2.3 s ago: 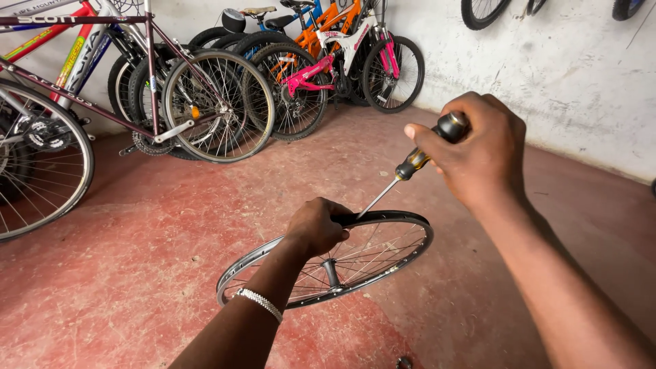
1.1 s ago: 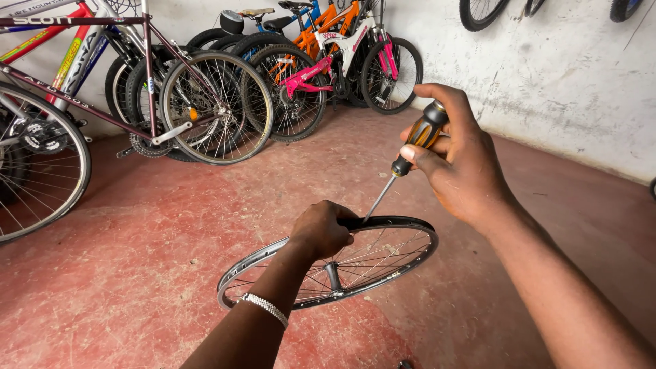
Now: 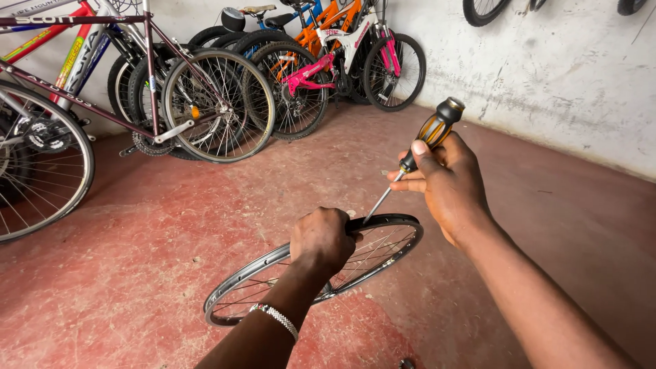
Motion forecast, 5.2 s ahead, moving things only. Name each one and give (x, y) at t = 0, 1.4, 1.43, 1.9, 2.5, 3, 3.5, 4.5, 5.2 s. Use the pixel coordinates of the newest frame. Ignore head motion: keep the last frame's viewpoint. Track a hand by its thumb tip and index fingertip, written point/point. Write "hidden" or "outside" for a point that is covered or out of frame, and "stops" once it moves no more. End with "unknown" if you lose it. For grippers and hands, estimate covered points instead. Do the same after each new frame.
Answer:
black and yellow screwdriver: (409, 164) (393, 157) (392, 158) (398, 158) (387, 160) (403, 157) stops
left hand: (347, 246)/(348, 242) (354, 247)/(359, 233) (353, 248)/(359, 235) stops
right hand: (422, 141)/(420, 144) (400, 142)/(429, 72) (399, 142)/(424, 73) (402, 142)/(417, 80) (400, 105)/(401, 76) (410, 118)/(430, 79) (411, 128)/(419, 85) (405, 121)/(419, 86) (411, 126)/(415, 86)

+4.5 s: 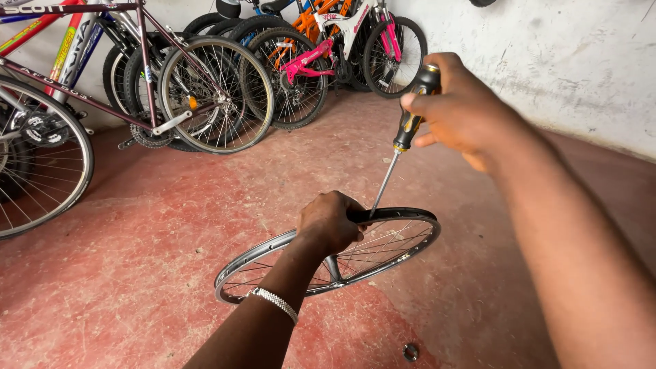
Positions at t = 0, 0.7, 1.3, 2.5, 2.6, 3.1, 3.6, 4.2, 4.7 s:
spoked bicycle wheel without tire: (330, 259) (330, 260) (329, 261) (323, 254) (322, 250) (317, 253) (317, 256) (337, 246) (342, 248)
black and yellow screwdriver: (403, 141) (404, 144) (413, 145) (437, 143) (442, 146) (403, 139) (431, 137) (416, 145) (407, 152)
left hand: (360, 238)/(365, 225) (361, 239)/(366, 226) (362, 238)/(365, 224) (347, 215)/(335, 216) (338, 209)/(336, 209) (349, 214)/(350, 217) (350, 220)/(353, 216) (362, 220)/(360, 207) (367, 227)/(372, 218)
right hand: (408, 102)/(422, 65) (415, 107)/(418, 65) (437, 110)/(421, 70) (461, 109)/(457, 108) (468, 116)/(465, 115) (412, 108)/(419, 94) (415, 131)/(433, 125) (405, 128)/(410, 136) (388, 146)/(398, 142)

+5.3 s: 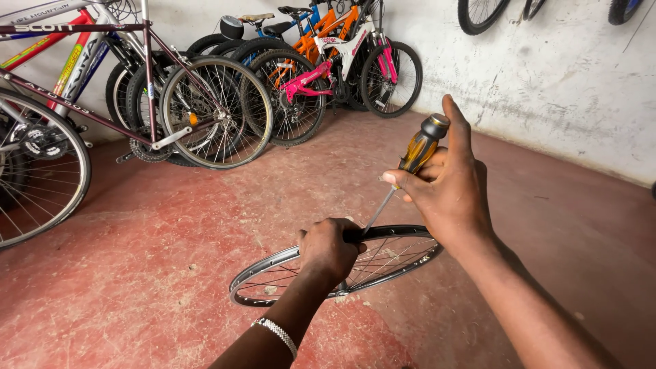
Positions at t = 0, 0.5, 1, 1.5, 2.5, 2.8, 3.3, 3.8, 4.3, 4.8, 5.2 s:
black and yellow screwdriver: (402, 176) (417, 174) (409, 176) (416, 178) (395, 166) (387, 167) (392, 169) (397, 167) stops
left hand: (361, 247)/(361, 242) (362, 247)/(364, 236) (366, 247)/(367, 233) (367, 247)/(366, 232) (361, 244)/(360, 235) (368, 246)/(365, 240) (370, 246)/(365, 241) (369, 245)/(364, 239) (368, 244)/(363, 235) (356, 237)/(358, 239) (349, 236)/(355, 236)
right hand: (391, 182)/(453, 98) (411, 166)/(425, 158) (395, 169)/(419, 164) (404, 164)/(450, 144) (412, 136)/(419, 79) (384, 135)/(396, 93) (393, 135)/(409, 102) (401, 130)/(415, 99) (387, 145)/(416, 64) (401, 151)/(419, 85) (405, 159)/(418, 91)

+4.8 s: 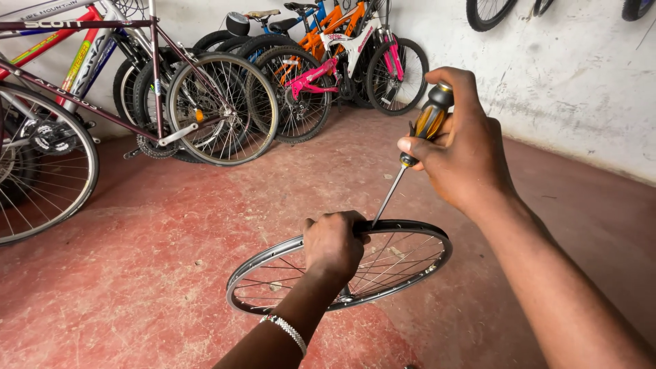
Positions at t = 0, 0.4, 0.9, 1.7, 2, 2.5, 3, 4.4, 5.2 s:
black and yellow screwdriver: (409, 158) (410, 160) (401, 168) (404, 168) (406, 168) (394, 163) (434, 156) (402, 174) (391, 170)
right hand: (410, 147)/(430, 78) (415, 155)/(429, 84) (403, 171)/(411, 103) (419, 172)/(415, 123) (420, 172)/(421, 126) (378, 162)/(400, 138) (425, 143)/(434, 152) (394, 166)/(401, 162) (369, 170)/(392, 168)

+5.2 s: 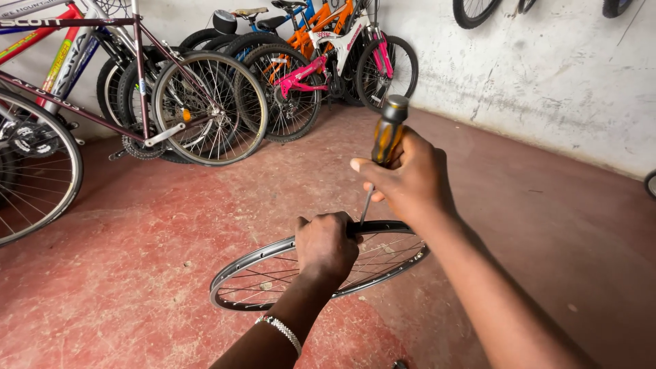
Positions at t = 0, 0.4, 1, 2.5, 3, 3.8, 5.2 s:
black and yellow screwdriver: (376, 167) (393, 161) (395, 160) (384, 162) (389, 159) (382, 159) (396, 158)
right hand: (355, 168)/(377, 166) (383, 140)/(417, 119) (394, 140)/(420, 80) (381, 149)/(391, 129) (389, 145)/(399, 134) (379, 160)/(429, 64) (404, 128)/(429, 78)

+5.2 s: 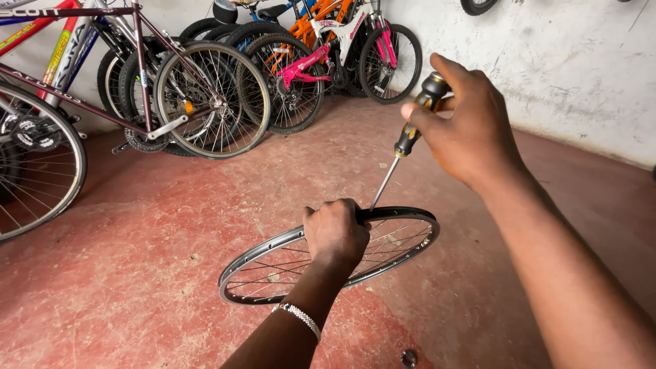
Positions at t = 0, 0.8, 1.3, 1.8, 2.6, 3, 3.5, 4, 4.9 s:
spoked bicycle wheel without tire: (331, 258) (331, 259) (331, 258) (330, 258) (332, 259) (334, 258) (317, 260) stops
black and yellow screwdriver: (404, 145) (399, 146) (398, 145) (398, 147) (397, 147) (400, 147) (424, 138) (406, 152) (402, 158)
left hand: (363, 223)/(356, 227) (363, 225)/(355, 228) (364, 224)/(356, 229) (363, 222)/(356, 226) (361, 224)/(355, 225) (363, 226)/(356, 225) (344, 231)/(353, 228) (349, 224)/(354, 229) (349, 224)/(351, 228)
right hand: (412, 113)/(438, 60) (407, 105)/(422, 63) (410, 108)/(427, 60) (394, 103)/(430, 86) (397, 118)/(425, 96) (385, 103)/(417, 116) (447, 98)/(447, 111) (419, 117)/(416, 128) (403, 148)/(427, 86)

